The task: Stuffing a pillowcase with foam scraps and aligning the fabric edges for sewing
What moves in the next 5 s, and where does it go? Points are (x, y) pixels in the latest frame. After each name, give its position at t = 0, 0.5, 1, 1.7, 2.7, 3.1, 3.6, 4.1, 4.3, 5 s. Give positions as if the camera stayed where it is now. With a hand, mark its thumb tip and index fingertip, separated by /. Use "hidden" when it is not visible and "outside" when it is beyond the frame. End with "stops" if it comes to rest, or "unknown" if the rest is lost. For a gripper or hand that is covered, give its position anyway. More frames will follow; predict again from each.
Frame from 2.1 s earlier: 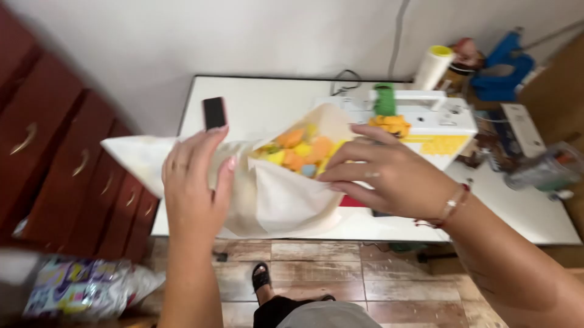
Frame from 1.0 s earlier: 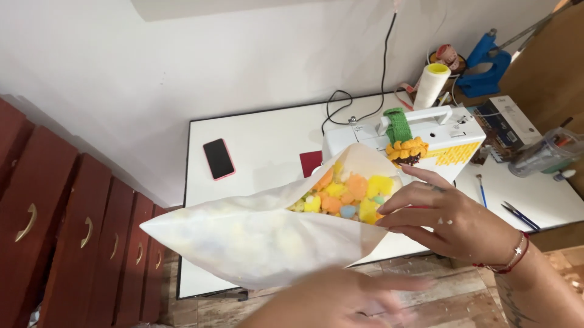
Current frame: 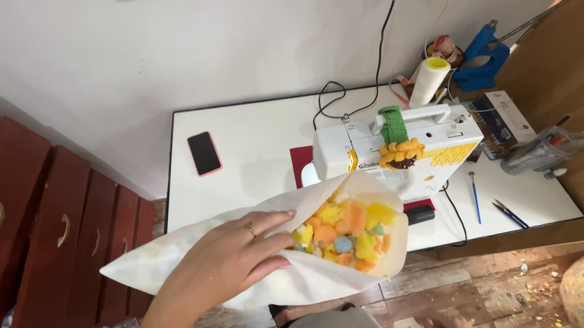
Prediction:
white pillowcase stuffed with foam scraps: (274, 246) (269, 253) (266, 254) (270, 253) (270, 243) (271, 242) (273, 240) (275, 236) (280, 232) (284, 242)
left hand: (287, 257)/(286, 240) (279, 252)/(264, 253) (269, 253)/(253, 251) (293, 253)/(255, 254) (287, 262)/(261, 260) (303, 231)/(274, 230) (300, 234)/(264, 240) (301, 230)/(283, 225) (302, 226)/(284, 227) (317, 255)/(295, 253)
right hand: (419, 313)/(418, 321) (414, 252)/(406, 230) (423, 250)/(414, 251) (398, 231)/(422, 220) (391, 218)/(418, 210) (390, 214)/(418, 205) (403, 204)/(422, 208) (401, 202)/(421, 206) (406, 201)/(421, 203) (374, 241)/(365, 235)

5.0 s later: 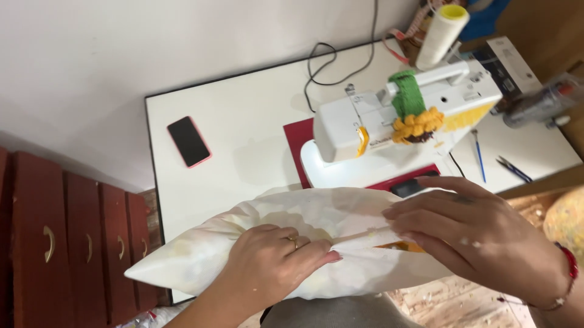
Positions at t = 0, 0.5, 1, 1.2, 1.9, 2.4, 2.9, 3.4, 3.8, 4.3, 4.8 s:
white pillowcase stuffed with foam scraps: (301, 244) (289, 264) (279, 267) (280, 262) (285, 252) (290, 242) (292, 238) (294, 236) (292, 238) (300, 237) (300, 243)
left hand: (338, 252)/(314, 254) (332, 273)/(304, 274) (311, 281)/(286, 266) (301, 277)/(274, 262) (293, 248)/(297, 243) (294, 231)/(301, 227) (300, 242)/(301, 236) (295, 240)/(300, 238) (301, 227)/(303, 224) (301, 230)/(300, 224) (307, 234)/(306, 231)
right hand: (407, 237)/(394, 229) (375, 260)/(358, 265) (337, 282)/(330, 274) (327, 273)/(329, 266) (322, 243)/(336, 245) (320, 223)/(335, 220) (325, 241)/(323, 240) (323, 237)/(331, 232) (323, 213)/(335, 218) (442, 140)/(444, 136) (425, 135)/(425, 132)

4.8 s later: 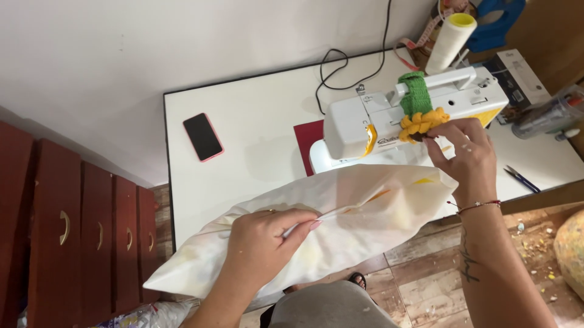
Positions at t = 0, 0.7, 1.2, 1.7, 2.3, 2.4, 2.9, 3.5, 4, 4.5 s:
left hand: (315, 222)/(314, 219) (312, 216)/(313, 217) (313, 213)/(314, 212) (312, 213)/(312, 215) (312, 215)/(309, 216) (313, 216)/(311, 215) (317, 219)/(315, 218) (310, 225)/(319, 209) (305, 230)/(313, 224) (307, 232)/(318, 235)
right hand: (433, 138)/(433, 135) (444, 138)/(446, 138) (336, 232)/(339, 233) (328, 229)/(329, 230) (320, 224)/(316, 220) (321, 223)/(316, 217) (322, 222)/(325, 213) (331, 218)/(338, 221) (335, 224)/(339, 225) (324, 232)/(325, 229)

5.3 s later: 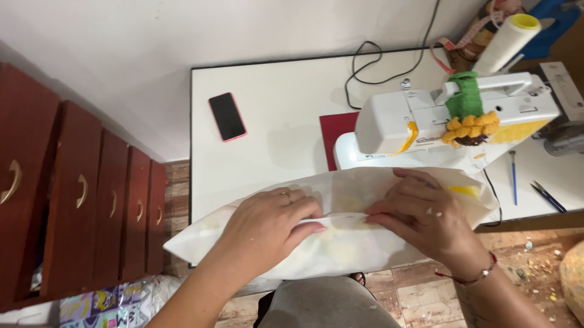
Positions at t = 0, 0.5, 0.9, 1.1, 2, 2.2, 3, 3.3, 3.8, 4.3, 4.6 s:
left hand: (324, 227)/(309, 220) (317, 219)/(301, 219) (315, 216)/(298, 216) (310, 226)/(291, 215) (295, 225)/(292, 225) (295, 226)/(292, 224) (302, 228)/(295, 229) (292, 226)/(309, 208) (288, 226)/(304, 225) (296, 228)/(307, 230) (270, 231)/(257, 220)
right hand: (366, 218)/(371, 211) (475, 149)/(483, 144) (469, 143)/(480, 143) (472, 146)/(482, 144) (324, 244)/(334, 243) (325, 241)/(333, 241) (320, 222)/(318, 226) (322, 226)/(326, 227) (323, 224)/(329, 223) (319, 233)/(325, 218) (324, 229)/(327, 218)

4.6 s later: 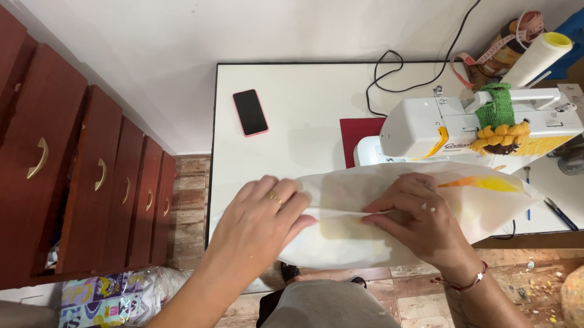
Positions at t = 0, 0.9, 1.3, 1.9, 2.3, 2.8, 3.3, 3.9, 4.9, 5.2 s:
white pillowcase stuffed with foam scraps: (370, 215) (361, 206) (356, 202) (354, 200) (356, 198) (350, 195) (349, 197) (349, 200) (350, 206) (353, 208)
left hand: (312, 219)/(301, 206) (288, 211)/(276, 211) (280, 211)/(267, 210) (284, 207)/(269, 207) (288, 202)/(276, 200) (290, 202)/(286, 200) (291, 202)/(288, 201) (293, 207)/(291, 204) (292, 210)/(292, 205) (290, 215)/(293, 205)
right hand: (363, 221)/(367, 210) (546, 159)/(548, 159) (508, 154)/(515, 149) (506, 154)/(517, 156) (571, 167)/(558, 172) (306, 212)/(308, 208) (308, 208)/(309, 206) (304, 209)/(301, 206) (306, 202)/(307, 204) (311, 203)/(310, 206)

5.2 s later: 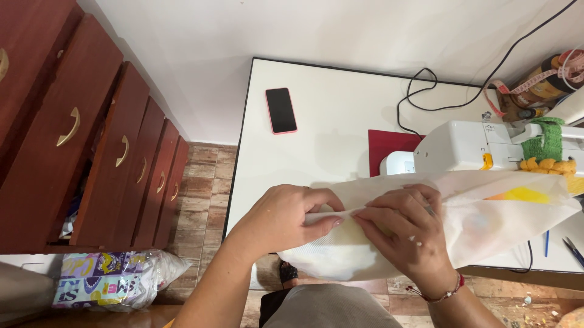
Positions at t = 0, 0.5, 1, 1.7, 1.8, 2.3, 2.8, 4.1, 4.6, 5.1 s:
white pillowcase stuffed with foam scraps: (406, 223) (404, 224) (407, 226) (403, 222) (402, 222) (399, 217) (383, 223) (407, 220) (377, 220) (377, 220)
small sewing pin: hidden hidden hidden hidden hidden hidden (400, 211) (418, 205) (398, 194) (399, 199)
red-headed sewing pin: hidden hidden hidden hidden hidden hidden (364, 213) (381, 208) hidden hidden
dark-headed sewing pin: hidden hidden hidden hidden hidden hidden (326, 215) (340, 210) hidden hidden
left hand: (337, 221)/(339, 211) (325, 223)/(336, 222) (335, 228)/(342, 227) (305, 224)/(277, 217) (308, 218)/(278, 211) (316, 211)/(304, 206) (292, 228)/(286, 208) (309, 216)/(304, 209) (293, 203)/(286, 198) (295, 209)/(289, 205)
right hand: (361, 212)/(361, 215) (355, 219)/(360, 223) (349, 230)/(354, 225) (354, 220)/(365, 219) (356, 216)/(366, 217) (350, 219)/(361, 203) (557, 200)/(560, 194) (545, 209)/(550, 221) (307, 221)/(313, 221) (309, 219)/(310, 220)

